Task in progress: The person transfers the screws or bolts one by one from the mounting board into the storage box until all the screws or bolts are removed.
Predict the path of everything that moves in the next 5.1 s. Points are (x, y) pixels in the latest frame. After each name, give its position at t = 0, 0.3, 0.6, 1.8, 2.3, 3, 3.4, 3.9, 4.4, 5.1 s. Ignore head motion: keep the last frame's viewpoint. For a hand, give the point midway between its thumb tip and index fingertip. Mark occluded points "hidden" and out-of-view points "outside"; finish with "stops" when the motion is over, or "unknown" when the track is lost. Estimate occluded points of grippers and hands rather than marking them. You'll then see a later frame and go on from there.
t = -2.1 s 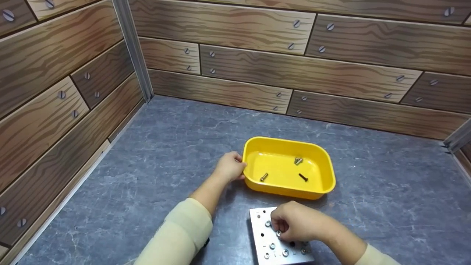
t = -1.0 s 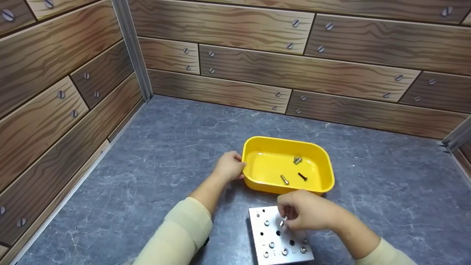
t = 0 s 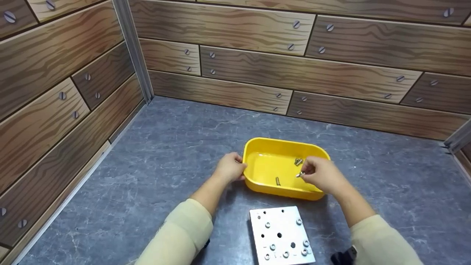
silver bolt: (300, 174) (294, 177) (291, 177) (290, 179) (281, 183) stops
right hand: (306, 177) (302, 179) (301, 180) (302, 180) (303, 176) (293, 199) (280, 222) (272, 252) (270, 259) (269, 259)

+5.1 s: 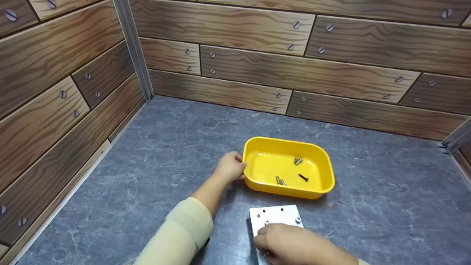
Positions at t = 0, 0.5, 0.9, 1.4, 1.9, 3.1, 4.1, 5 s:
silver bolt: hidden hidden hidden hidden (267, 253) (267, 246) (297, 174) (299, 170)
right hand: (268, 257) (266, 260) (268, 257) (268, 257) (270, 256) (277, 245) (304, 178) (306, 172)

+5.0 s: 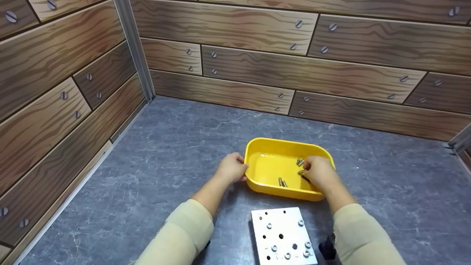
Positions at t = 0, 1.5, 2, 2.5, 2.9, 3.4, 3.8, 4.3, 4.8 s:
right hand: (309, 173) (314, 168) (306, 179) (298, 206) (294, 232) (294, 254) (294, 255) (295, 254) (298, 248)

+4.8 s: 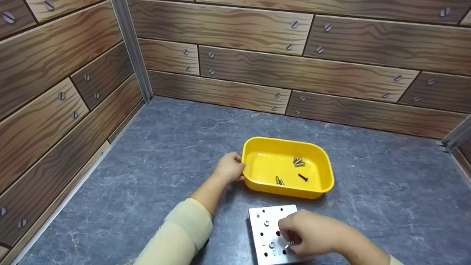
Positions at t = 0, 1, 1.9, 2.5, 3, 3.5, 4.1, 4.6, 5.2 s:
silver bolt: (288, 246) (297, 172) stops
right hand: (295, 245) (305, 176) (308, 171) (311, 174) (312, 173) (312, 172) (308, 194) (299, 222) (297, 243)

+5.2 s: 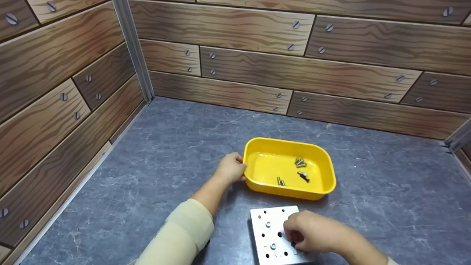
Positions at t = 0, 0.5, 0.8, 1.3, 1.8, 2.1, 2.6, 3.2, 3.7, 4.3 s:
black bolt: (293, 244) (293, 243) (293, 242) (294, 241) (298, 230) (305, 200) (305, 169) (301, 169) stops
right hand: (298, 244) (297, 244) (297, 242) (299, 240) (304, 232) (308, 206) (312, 174) stops

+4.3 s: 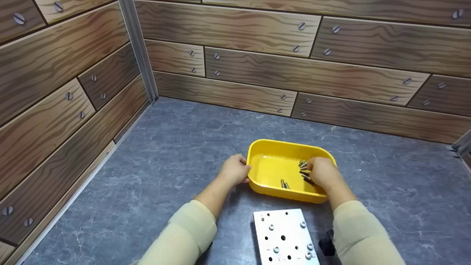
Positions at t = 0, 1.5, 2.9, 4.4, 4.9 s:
silver bolt: (308, 255) (308, 255) (308, 255) (315, 231) (319, 199)
right hand: (317, 175) (308, 206) (310, 258) (321, 235) (326, 202)

